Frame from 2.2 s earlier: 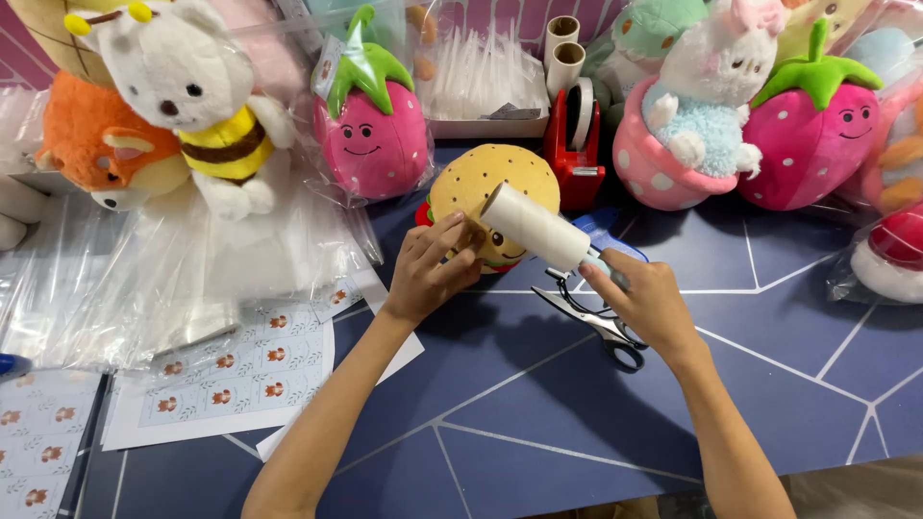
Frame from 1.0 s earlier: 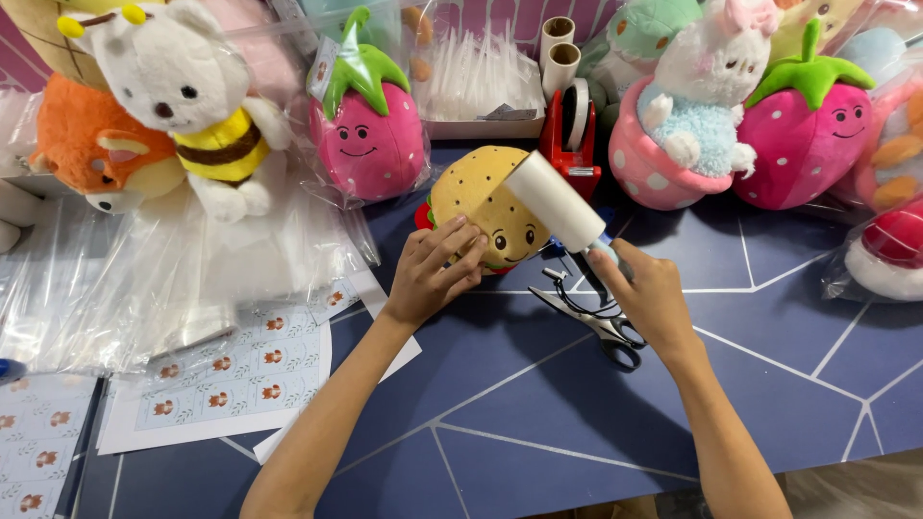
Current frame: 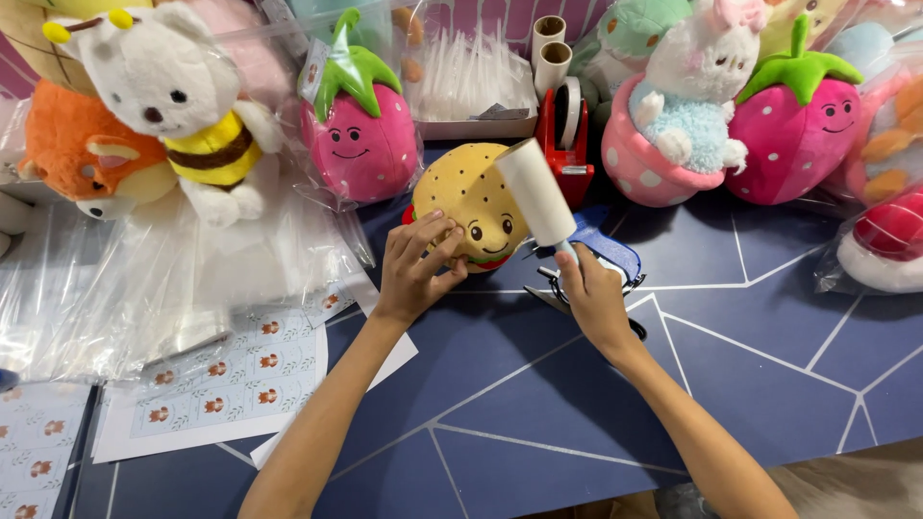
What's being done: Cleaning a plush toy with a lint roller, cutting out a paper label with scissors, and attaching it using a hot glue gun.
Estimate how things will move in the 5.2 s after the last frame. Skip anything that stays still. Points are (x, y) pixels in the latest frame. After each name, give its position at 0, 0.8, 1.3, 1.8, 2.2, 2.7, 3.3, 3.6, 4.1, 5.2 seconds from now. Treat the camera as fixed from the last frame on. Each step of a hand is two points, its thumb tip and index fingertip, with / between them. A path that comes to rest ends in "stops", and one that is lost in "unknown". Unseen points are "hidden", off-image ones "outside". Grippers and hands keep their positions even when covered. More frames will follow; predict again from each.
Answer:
lint roller with light blue handle: (542, 206) (603, 181) (536, 209) (555, 199) (538, 211) (544, 206) (556, 197) (506, 230) (517, 231) (525, 237)
left hand: (461, 250)/(464, 232) (458, 249)/(461, 229) (460, 248)/(462, 228) (461, 248)/(464, 227) (463, 248)/(465, 227) (465, 247)/(466, 228) (469, 246)/(471, 226) (470, 246)/(471, 226) (475, 249)/(473, 223) (462, 242)/(405, 191)
right hand: (561, 252)/(566, 274) (609, 230)/(589, 262) (552, 252)/(553, 286) (567, 243)/(558, 280) (551, 258)/(554, 282) (558, 256)/(556, 277) (566, 249)/(563, 263) (531, 278)/(542, 278) (542, 275)/(558, 279) (551, 275)/(567, 276)

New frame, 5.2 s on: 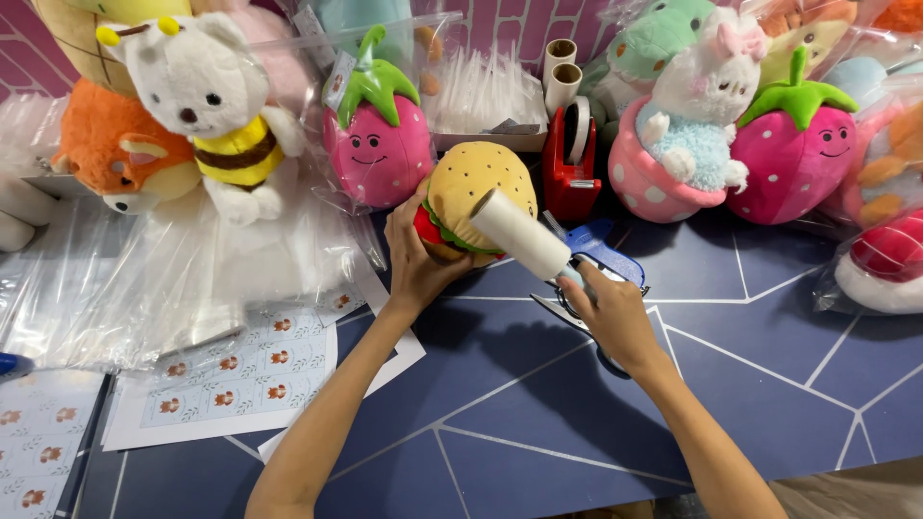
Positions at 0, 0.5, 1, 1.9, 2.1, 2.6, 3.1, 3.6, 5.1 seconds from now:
hamburger plush toy: (473, 200) (477, 199) (481, 201) (490, 214) (491, 214) (490, 211) (460, 216) (454, 219) (478, 195)
lint roller with light blue handle: (534, 244) (527, 254) (519, 265) (570, 206) (573, 207) (580, 192) (547, 208) (526, 186) (535, 222)
left hand: (474, 246)/(422, 194) (476, 250)/(434, 197) (480, 254)/(434, 198) (485, 260)/(462, 216) (485, 261)/(464, 217) (479, 260)/(450, 208) (446, 257)/(405, 208) (439, 261)/(398, 213) (446, 225)/(413, 196)
right hand: (558, 281)/(573, 282) (559, 282)/(574, 278) (551, 287)/(571, 287) (588, 249)/(600, 266) (592, 250)/(599, 273) (598, 234)/(596, 263) (562, 261)/(544, 258) (532, 227)/(520, 229) (520, 219)/(542, 182)

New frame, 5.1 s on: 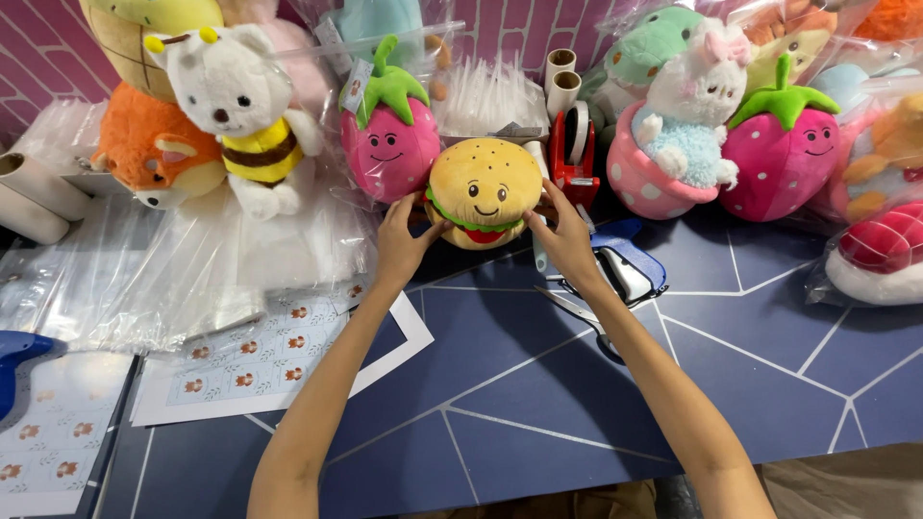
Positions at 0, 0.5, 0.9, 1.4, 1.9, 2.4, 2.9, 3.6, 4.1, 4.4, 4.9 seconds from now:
partly cut sheet of fox labels: (398, 308) (398, 308) (398, 308) (398, 308) (386, 290) (384, 288) (404, 295) (439, 295) (484, 242) (465, 179) (438, 192)
left hand: (455, 219)/(424, 192) (451, 212)/(428, 194) (442, 222)/(427, 197) (423, 250)/(423, 228) (351, 291)/(366, 285) (344, 286)/(358, 285) (343, 289)/(357, 287) (358, 293)/(361, 283) (393, 292)/(392, 275) (443, 280)/(446, 236) (476, 220)/(483, 223)
right hand: (524, 212)/(544, 178) (520, 207)/(541, 174) (532, 212)/(548, 180) (548, 228)/(553, 201) (399, 338)/(430, 316) (430, 325)/(444, 327) (488, 354)/(481, 340) (502, 306)/(493, 302) (574, 229)/(556, 212) (560, 161)/(545, 151) (515, 160)/(498, 130)

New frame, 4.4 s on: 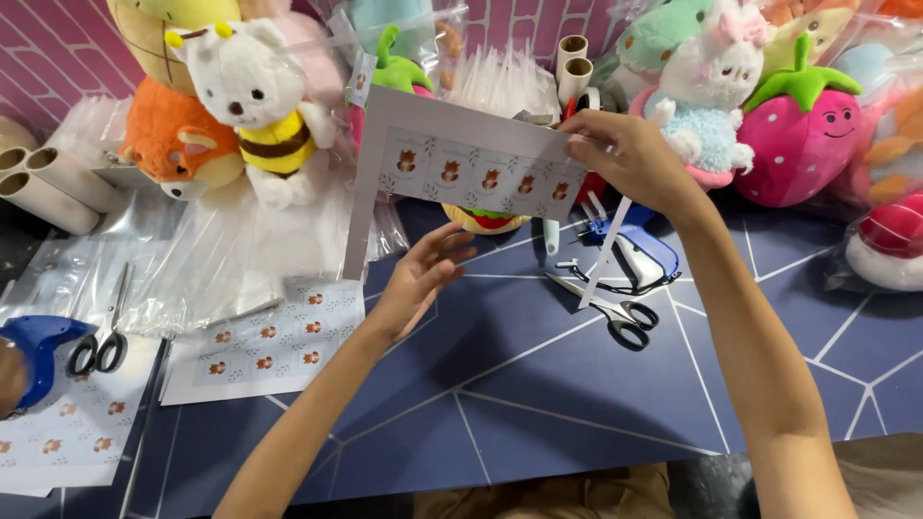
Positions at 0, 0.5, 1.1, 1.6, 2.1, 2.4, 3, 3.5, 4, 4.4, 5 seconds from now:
partly cut sheet of fox labels: (476, 163) (449, 176) (425, 168) (417, 145) (436, 117) (438, 118) (444, 123) (445, 123) (452, 128) stops
black-handled scissors: (610, 310) (610, 310) (613, 312) (632, 305) (529, 222) (510, 193) (513, 177) (515, 180) (517, 175) stops
left hand: (455, 263)/(458, 221) (487, 205)/(494, 208) (470, 191)/(467, 203) (473, 169)/(475, 182) (497, 147)/(496, 163) (501, 150)/(502, 169) (497, 166)/(495, 175) (496, 169)/(494, 178) (503, 172)/(497, 189) stops
right hand: (571, 144)/(556, 134) (525, 143)/(509, 114) (643, 340)/(648, 324) (635, 349)/(630, 341) (515, 267)/(512, 245) (498, 241)/(498, 224) (510, 233)/(495, 212) (517, 236)/(500, 211) (520, 233)/(499, 209) stops

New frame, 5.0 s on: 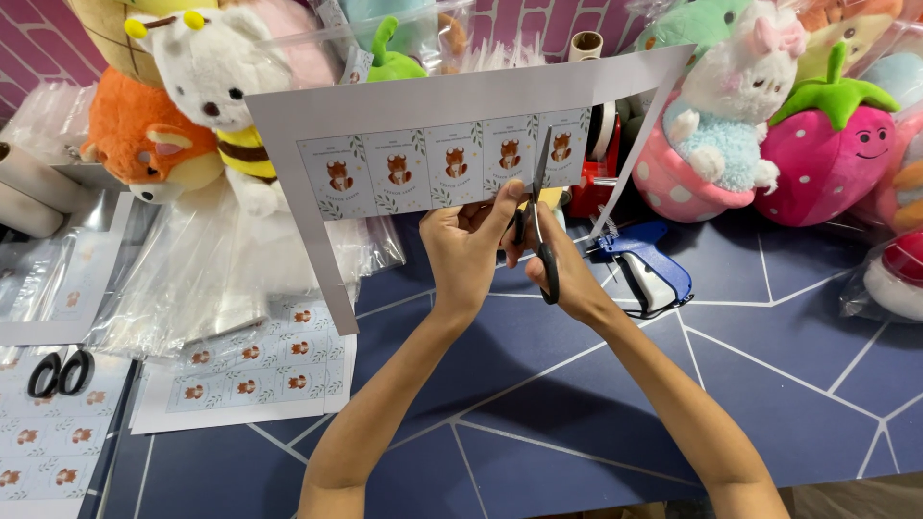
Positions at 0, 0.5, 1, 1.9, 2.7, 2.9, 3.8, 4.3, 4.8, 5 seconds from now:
left hand: (516, 196)/(506, 221) (514, 200)/(505, 216) (516, 198)/(507, 215) (514, 196)/(502, 200) (513, 195)/(502, 199) (516, 191)/(504, 195) (511, 204)/(497, 201) stops
right hand: (526, 268)/(506, 233) (527, 270)/(506, 236) (526, 271)/(502, 237) (521, 268)/(509, 244) (516, 263)/(511, 244) (516, 263)/(513, 246) (512, 260)/(516, 248) (510, 260)/(517, 250) stops

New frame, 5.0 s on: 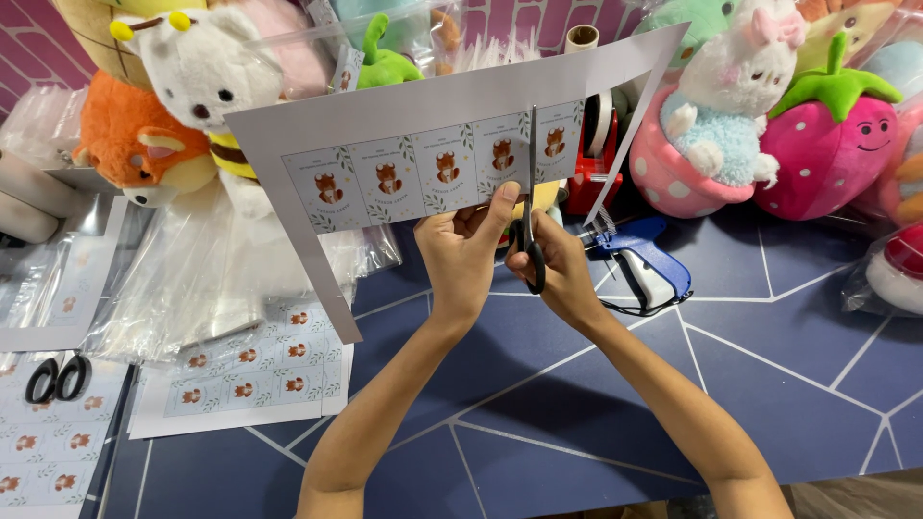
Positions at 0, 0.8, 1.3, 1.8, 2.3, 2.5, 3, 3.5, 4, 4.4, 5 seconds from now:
partly cut sheet of fox labels: (446, 150) (446, 151) (447, 153) (404, 137) (390, 122) (455, 128) (526, 133) (538, 150) (471, 108) (492, 114) (509, 125)
black-handled scissors: (528, 203) (529, 204) (527, 203) (515, 230) (732, 138) (799, 139) (658, 156) (647, 149) (581, 263) (557, 246) (557, 234)
left hand: (496, 196)/(485, 195) (490, 192)/(480, 192) (485, 190)/(477, 191) (455, 168)/(451, 170) (441, 152)/(456, 157) (482, 188)/(487, 183) (515, 188)/(497, 149) (539, 209)/(541, 183) (478, 168)/(465, 143) (499, 182)/(488, 153) (517, 198)/(507, 166)
right hand: (504, 254)/(517, 253) (505, 252)/(519, 255) (502, 251)/(520, 258) (504, 269)/(513, 267) (708, 202)/(659, 181) (727, 169)/(715, 157) (595, 207)/(608, 192) (582, 187)/(600, 178) (605, 315)/(575, 327) (567, 285)/(539, 299) (553, 285)/(527, 272)

